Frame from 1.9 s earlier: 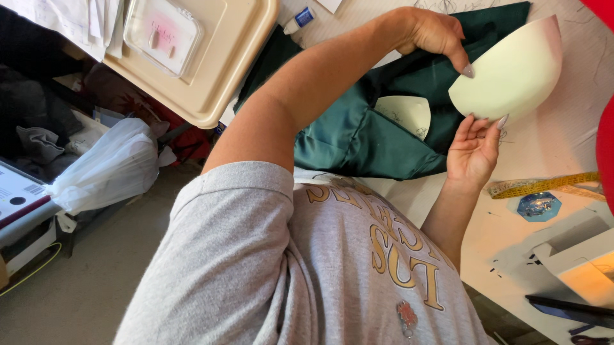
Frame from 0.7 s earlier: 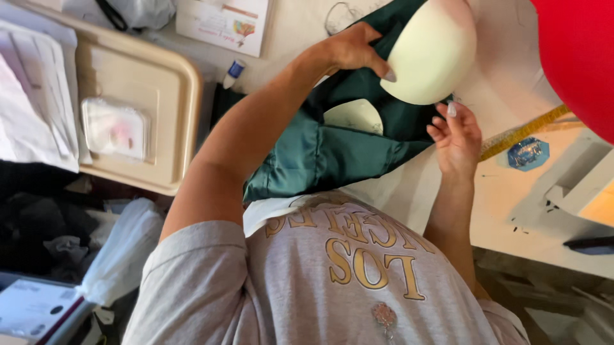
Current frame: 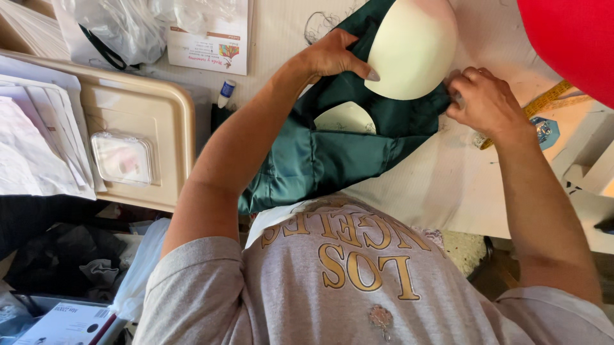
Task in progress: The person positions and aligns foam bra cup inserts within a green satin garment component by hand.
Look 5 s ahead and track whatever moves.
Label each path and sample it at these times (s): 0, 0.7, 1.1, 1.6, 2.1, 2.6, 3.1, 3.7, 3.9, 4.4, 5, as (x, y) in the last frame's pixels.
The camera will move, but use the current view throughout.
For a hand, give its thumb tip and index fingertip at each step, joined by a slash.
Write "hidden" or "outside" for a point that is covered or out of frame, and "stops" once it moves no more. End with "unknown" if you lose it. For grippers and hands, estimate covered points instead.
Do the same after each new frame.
cream foam bra cup: (413, 48) (408, 43) (409, 39) (407, 39) (412, 39) stops
green satin garment: (345, 151) (341, 151) (331, 151) stops
small sewing pin: hidden (463, 115) (388, 92) (378, 84) (377, 87) hidden hidden hidden hidden hidden hidden
left hand: (376, 81)/(379, 62) (374, 79)/(372, 54) (375, 82)/(373, 62) (374, 81)/(373, 64) (373, 81)/(375, 66) (376, 81)/(376, 66) (373, 82)/(371, 69) (374, 80)/(372, 66) (377, 82)/(361, 68) (376, 79)/(372, 67) (374, 81)/(370, 69)
right hand: (450, 109)/(455, 93) (474, 111)/(484, 108) (400, 95)/(401, 90) (385, 88)/(388, 85) (384, 89)/(387, 87) (382, 95)/(386, 106) (380, 92)/(381, 104) (369, 95)/(379, 109) (374, 94)/(384, 115) (375, 91)/(377, 108) (371, 90)/(377, 110)

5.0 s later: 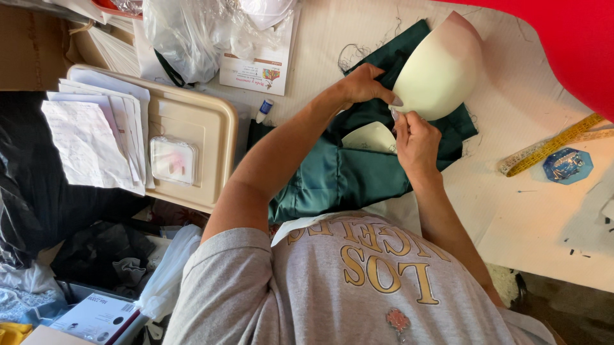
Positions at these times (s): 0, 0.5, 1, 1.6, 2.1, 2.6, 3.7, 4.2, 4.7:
cream foam bra cup: (439, 68) (441, 67) (440, 68) (439, 70) (440, 73) (437, 77) (422, 84) (422, 84) (414, 76)
green satin garment: (355, 167) (355, 167) (356, 168) (365, 168) (368, 166) (366, 169) (378, 169) (378, 169) (371, 168)
small sewing pin: hidden hidden (396, 115) (402, 116) (404, 116) (403, 121) (387, 126) stops
left hand: (399, 106)/(396, 95) (404, 106)/(400, 93) (405, 103)/(400, 89) (399, 104)/(401, 92) (400, 102)/(404, 90) (401, 107)/(405, 94) (383, 111)/(391, 97) stops
right hand: (396, 114)/(401, 132) (391, 113)/(399, 130) (400, 119)/(395, 122) (474, 131)/(480, 137) (470, 152)/(475, 153) (429, 148)/(427, 143) (508, 150)/(506, 142) (452, 169)/(445, 156) (405, 151)/(408, 137)

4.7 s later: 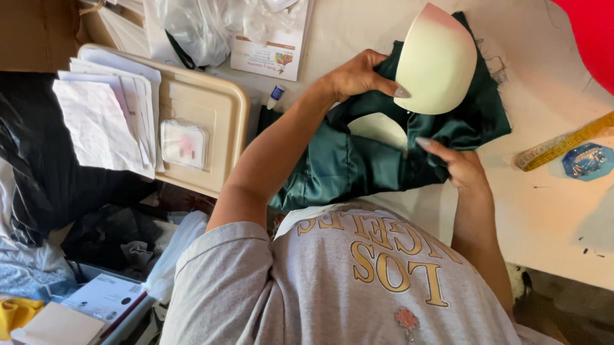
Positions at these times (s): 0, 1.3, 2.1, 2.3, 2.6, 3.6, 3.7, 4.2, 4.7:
cream foam bra cup: (436, 61) (441, 45) (446, 45) (441, 45) (443, 47) (448, 46) (449, 47) (456, 46) (458, 43)
green satin garment: (384, 158) (390, 146) (382, 152) (380, 151) (381, 154) (378, 154) (378, 154) (380, 151) (381, 149)
cream foam bra cup with markings: (380, 130) (388, 117) (394, 124) (391, 125) (389, 126) (389, 127) (388, 126) (393, 119) (394, 117)
small sewing pin: (408, 112) (415, 95) (421, 100) (419, 100) (421, 101) hidden hidden hidden hidden
left hand: (403, 97)/(413, 80) (410, 81)/(416, 66) (416, 83)/(422, 70) (414, 84)/(418, 70) (417, 85)/(421, 72) (417, 85)/(421, 73) (418, 85)/(424, 71) (425, 84)/(423, 66) (424, 79)/(425, 62)
right hand: (420, 142)/(423, 128) (479, 110)/(498, 97) (438, 120)/(444, 107) (436, 122)/(438, 115) (423, 113)/(429, 101) (420, 112)/(428, 98) (418, 114)/(422, 106) (436, 97)/(440, 93) (437, 81)/(437, 80)

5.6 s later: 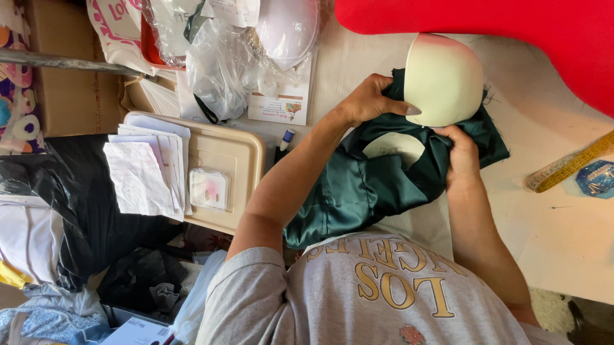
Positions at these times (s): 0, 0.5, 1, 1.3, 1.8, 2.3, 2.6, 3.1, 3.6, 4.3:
green satin garment: (388, 177) (387, 178) (387, 177) (387, 174) (387, 172) (387, 171) (387, 171) (385, 170) (384, 168) (385, 161)
cream foam bra cup with markings: (396, 147) (399, 149) (398, 145) (394, 141) (392, 141) (389, 139) (388, 141) (387, 142) (387, 141) (386, 129)
left hand: (420, 113)/(418, 98) (420, 111)/(417, 97) (420, 111)/(418, 96) (421, 110)/(419, 93) (423, 108)/(420, 91) (408, 69)/(411, 76) (396, 114)/(399, 107) (391, 112)/(388, 110) (393, 86)/(399, 95) (404, 79)/(364, 93)
right hand: (426, 122)/(433, 121) (432, 124)/(435, 122) (427, 104)/(430, 112) (435, 111)/(439, 113) (430, 108)/(436, 114) (430, 106)/(436, 114) (429, 107)/(436, 112) (431, 109)/(439, 113) (430, 109)/(438, 109) (428, 104)/(437, 100)

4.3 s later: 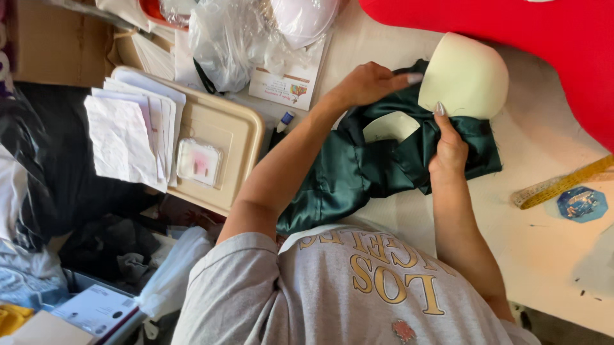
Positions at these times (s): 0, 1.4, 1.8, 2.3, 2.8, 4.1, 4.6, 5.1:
cream foam bra cup with markings: (391, 127) (394, 132) (390, 134) (392, 133) (392, 133) (401, 140) stops
small sewing pin: hidden hidden (518, 165) (428, 107) (428, 109) (432, 108) (435, 103) (435, 103)
left hand: (421, 78)/(377, 86) (431, 92)/(425, 89) (430, 93)/(426, 88) (435, 94)/(425, 91) (432, 94)/(424, 90) (434, 88)/(433, 90) (432, 90)/(431, 95) (432, 90)/(429, 97)
right hand: (437, 108)/(446, 105) (445, 120)/(450, 114) (518, 168)/(528, 161) (433, 109)/(434, 106) (428, 112)/(432, 109) (431, 113)/(438, 110) (439, 108)/(439, 108) (442, 106)/(454, 105)

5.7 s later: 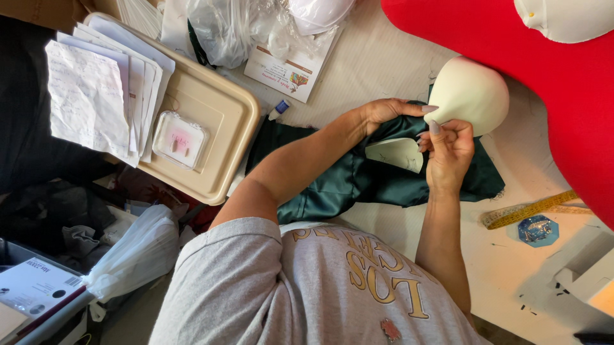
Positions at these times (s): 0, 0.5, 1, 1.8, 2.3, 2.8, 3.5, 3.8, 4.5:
cream foam bra cup: (469, 96) (469, 96) (469, 98) (480, 144) (413, 158) (417, 165) (415, 202) (419, 205) (431, 216)
green satin garment: (370, 176) (371, 178) (371, 177) (363, 182) (358, 190) (359, 190) (359, 197) (343, 163) (351, 166)
cream foam bra cup with markings: (396, 152) (396, 152) (397, 150) (378, 148) (340, 163) (344, 164) (364, 167) (363, 156) hidden
left hand: (433, 110)/(431, 117) (435, 113)/(432, 126) (433, 102)/(429, 107) (377, 139)/(377, 128) (351, 158)/(355, 135) (349, 156)/(350, 138) (378, 133)/(374, 137) (394, 185)/(401, 173) (399, 208)/(397, 159)
right hand: (435, 122)/(445, 124) (433, 123)/(443, 125) (440, 135)/(451, 139) (475, 180)/(486, 165) (439, 184)/(448, 162) (382, 159)/(396, 139) (421, 185)/(444, 181) (432, 166)/(444, 159) (453, 189)/(466, 197)

